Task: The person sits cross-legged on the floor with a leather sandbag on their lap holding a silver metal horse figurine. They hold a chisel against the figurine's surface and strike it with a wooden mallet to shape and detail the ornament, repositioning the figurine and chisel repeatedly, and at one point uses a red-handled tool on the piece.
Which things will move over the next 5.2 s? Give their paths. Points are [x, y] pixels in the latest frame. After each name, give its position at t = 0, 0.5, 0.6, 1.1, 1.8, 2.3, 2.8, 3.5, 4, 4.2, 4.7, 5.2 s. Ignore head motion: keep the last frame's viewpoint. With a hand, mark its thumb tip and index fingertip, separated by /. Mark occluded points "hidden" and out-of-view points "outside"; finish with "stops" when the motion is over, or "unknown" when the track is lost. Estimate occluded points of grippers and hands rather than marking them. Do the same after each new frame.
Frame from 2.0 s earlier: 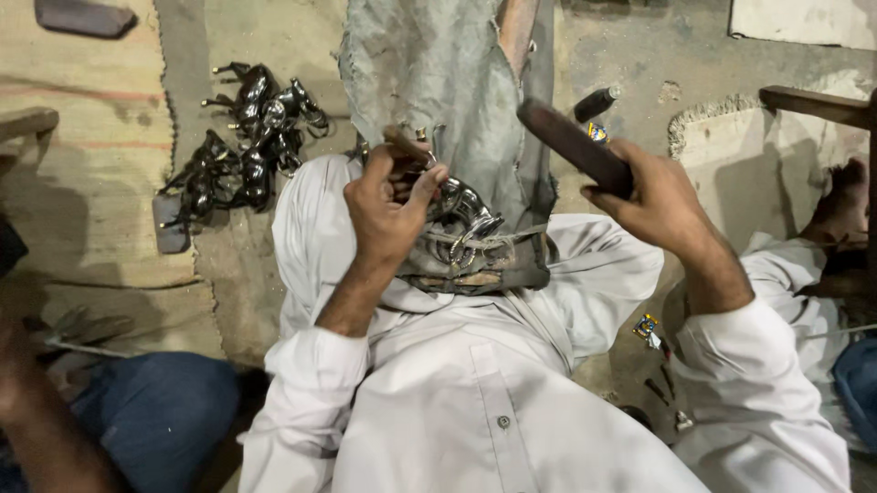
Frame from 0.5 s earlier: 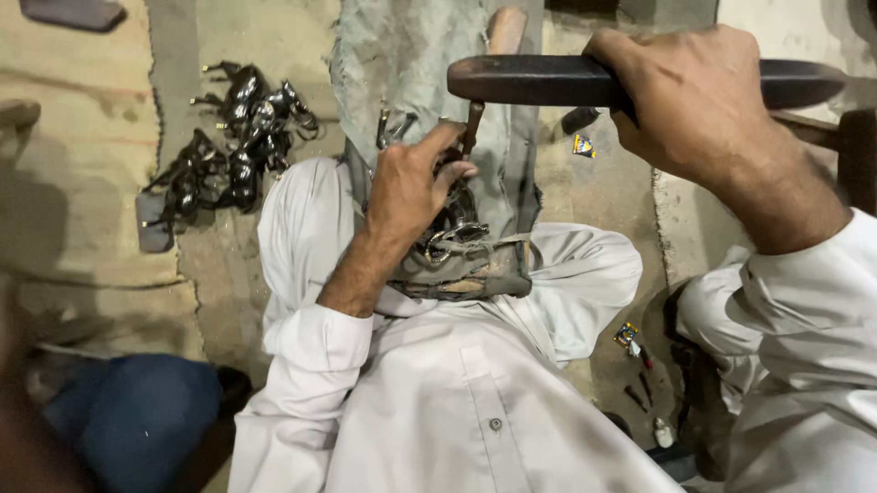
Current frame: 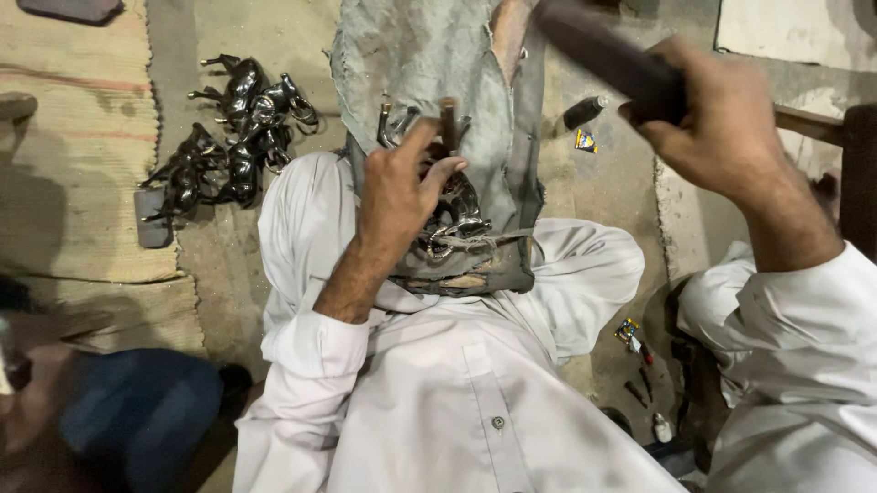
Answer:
dark wooden mallet stick: [644, 77] [586, 57] [601, 65] [599, 76] [632, 93] [637, 104] [633, 91] [571, 152] [595, 105] [631, 110] [638, 151] [607, 164]
small metal chisel: [448, 134] [432, 145] [420, 151] [422, 162] [440, 161] [444, 172] [431, 162] [433, 140] [456, 152] [470, 150] [494, 167] [464, 155]
left hand: [468, 158]/[449, 133] [443, 166]/[428, 144] [437, 172]/[420, 146] [444, 177]/[419, 164] [445, 181]/[435, 160] [451, 185]/[442, 169] [455, 182]/[434, 167] [456, 174]/[445, 143] [470, 178]/[455, 151] [476, 178]/[466, 151] [483, 186]/[494, 154] [471, 182]/[459, 144]
right hand: [627, 112]/[651, 73] [583, 77]/[555, 34] [580, 58]/[556, 38] [551, 56]/[524, 41] [612, 103]/[593, 78] [601, 104]/[588, 94] [588, 95]/[569, 76] [575, 192]/[579, 144] [591, 126]/[601, 80] [625, 126]/[607, 85] [641, 166]/[637, 133] [619, 194]/[615, 155]

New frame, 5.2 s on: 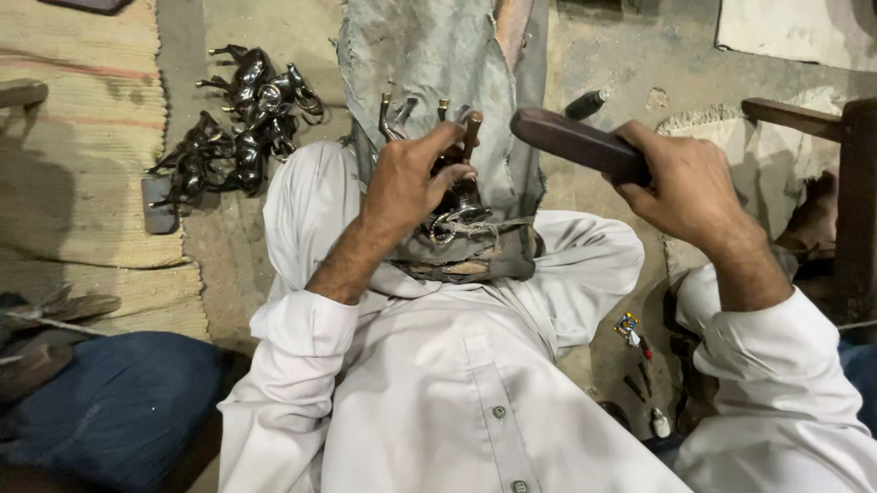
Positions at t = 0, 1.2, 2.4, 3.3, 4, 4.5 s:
dark wooden mallet stick: [610, 155] [593, 65] [615, 137] [613, 77] [658, 106] [620, 110]
small metal chisel: [469, 142] [440, 144] [463, 146] [445, 149] [491, 154] [474, 154]
left hand: [475, 170]/[464, 131] [460, 167]/[435, 151] [472, 175]/[457, 140] [462, 173]/[441, 156] [486, 182]/[487, 149] [475, 183]/[470, 146]
right hand: [622, 184]/[619, 146] [583, 75]/[566, 40] [634, 165]/[631, 126] [610, 95]/[601, 45] [641, 135]/[663, 95] [634, 137]/[636, 95]

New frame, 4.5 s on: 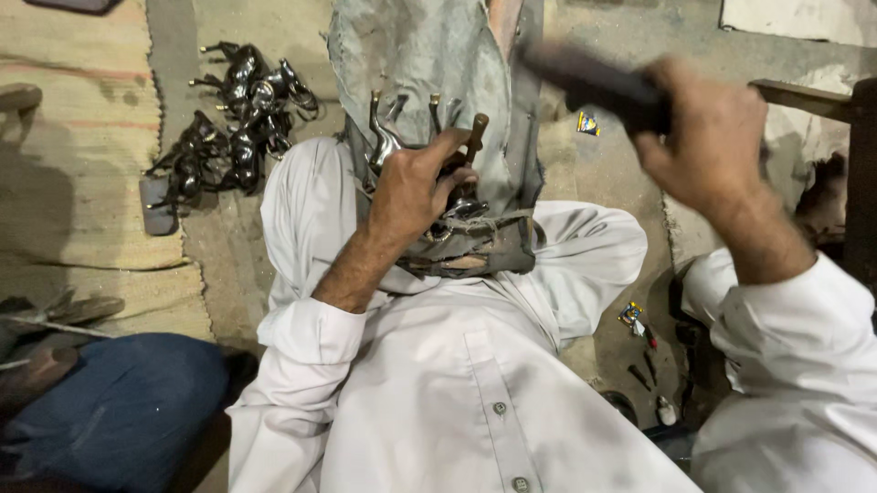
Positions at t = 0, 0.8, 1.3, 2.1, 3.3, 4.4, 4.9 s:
dark wooden mallet stick: [623, 93] [621, 68] [661, 121] [597, 186] [613, 73] [647, 101] [664, 142]
small metal chisel: [473, 144] [453, 149] [495, 147] [450, 130] [438, 159] [513, 126] [529, 148]
left hand: [474, 173]/[469, 135] [460, 174]/[449, 144] [488, 179]/[491, 145] [462, 163]/[456, 130] [466, 157]/[439, 137] [500, 164]/[505, 123] [502, 178]/[525, 139]
right hand: [638, 121]/[640, 76] [595, 74]/[587, 53] [655, 139]/[652, 97] [596, 220]/[612, 188] [583, 74]/[553, 55] [638, 158]/[656, 117] [625, 193]/[646, 162]

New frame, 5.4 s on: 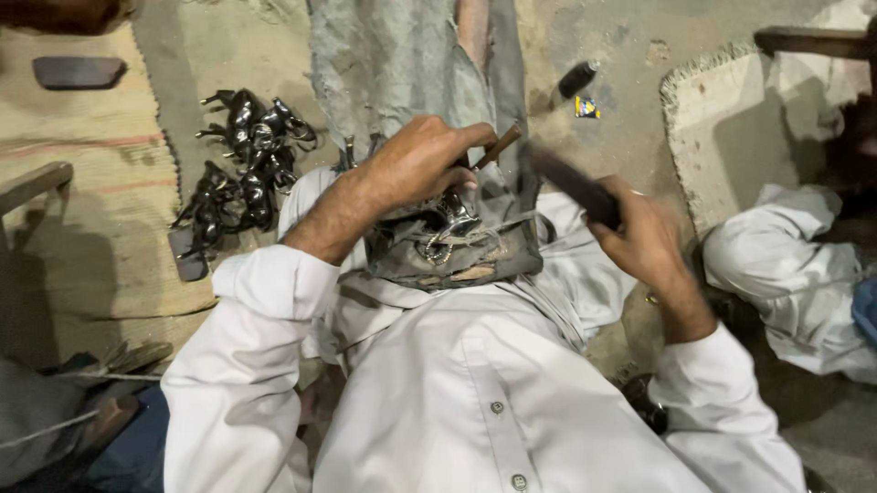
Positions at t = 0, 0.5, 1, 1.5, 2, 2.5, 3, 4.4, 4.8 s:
dark wooden mallet stick: [585, 192] [566, 189] [563, 213] [624, 199] [582, 201] [569, 212] [569, 111] [645, 151] [575, 211]
small metal chisel: [495, 149] [436, 128] [471, 110] [513, 168] [515, 170] [487, 144] [434, 144] [505, 168] [506, 170]
left hand: [476, 182]/[490, 142] [450, 165]/[443, 132] [480, 150]/[480, 115] [486, 188]/[502, 165] [487, 190]/[514, 158] [482, 167]/[500, 134] [455, 169]/[429, 152] [481, 194]/[505, 163] [480, 194]/[508, 162]
right hand: [593, 223]/[597, 186] [555, 228]/[569, 203] [539, 244]/[549, 221] [580, 221]/[600, 207] [572, 225]/[594, 204] [589, 243]/[591, 204] [576, 121]/[585, 86] [608, 201]/[624, 173] [597, 245]/[604, 208]

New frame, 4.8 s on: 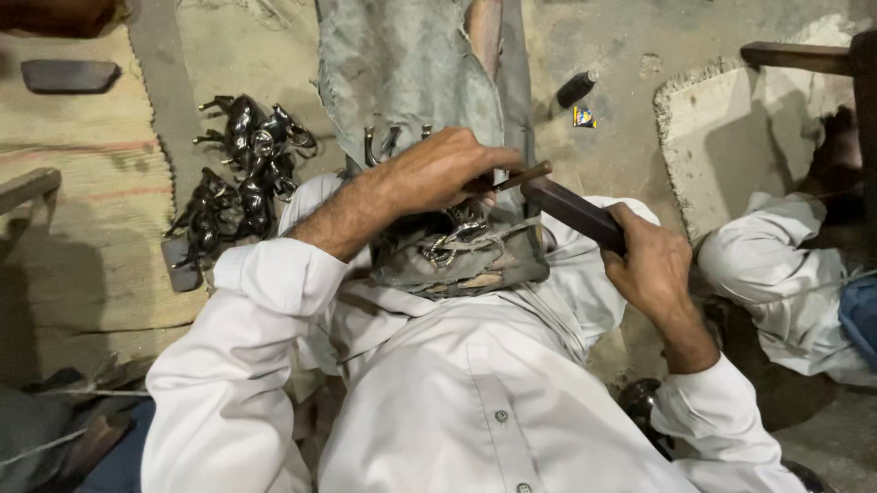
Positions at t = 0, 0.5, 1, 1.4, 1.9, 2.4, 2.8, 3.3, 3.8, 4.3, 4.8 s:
dark wooden mallet stick: [582, 218] [608, 207] [613, 198] [447, 270] [583, 185] [541, 125] [634, 81] [606, 109] [620, 142] [590, 202] [584, 217]
small metal chisel: [519, 178] [524, 186] [474, 138] [426, 120] [432, 150] [430, 155] [452, 148] [483, 149] [511, 165] [520, 186] [519, 201]
left hand: [493, 202]/[521, 170] [496, 207]/[528, 177] [493, 176]/[482, 144] [458, 144]/[437, 120] [455, 180]/[437, 159] [455, 181]/[433, 166] [465, 178]/[446, 148] [481, 187]/[476, 151] [488, 198]/[504, 165] [489, 205]/[522, 179] [482, 209]/[518, 195]
right hand: [604, 251]/[610, 215] [610, 231]/[626, 208] [568, 235]/[576, 223] [461, 300]/[453, 278] [564, 205]/[561, 197] [540, 136]/[539, 91] [599, 100]/[577, 65] [615, 146]/[623, 97] [599, 190]/[617, 160] [595, 228]/[615, 196] [589, 251]/[602, 227]

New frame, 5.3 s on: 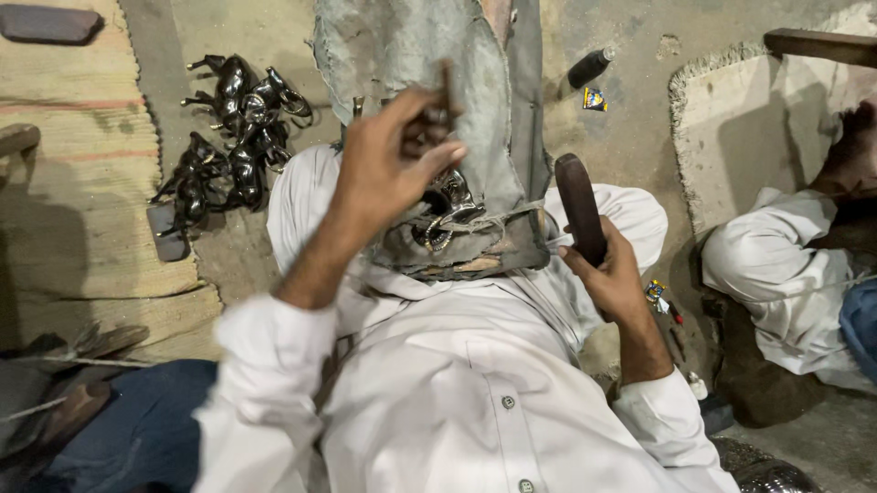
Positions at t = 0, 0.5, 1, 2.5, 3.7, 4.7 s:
dark wooden mallet stick: [581, 214] [559, 163] [601, 85] [606, 96] [624, 112] [614, 64]
small metal chisel: [449, 103] [429, 155] [428, 160] [457, 135] [430, 150] [415, 167]
left hand: [464, 148]/[455, 107] [460, 172]/[437, 154] [454, 172]/[433, 161] [472, 165]/[451, 130] [456, 170]/[435, 151] [445, 174]/[420, 160]
right hand: [560, 249]/[572, 229] [553, 208]/[563, 172] [563, 84]/[527, 59] [609, 113]/[610, 69] [619, 132]/[603, 87] [544, 78]/[530, 61]

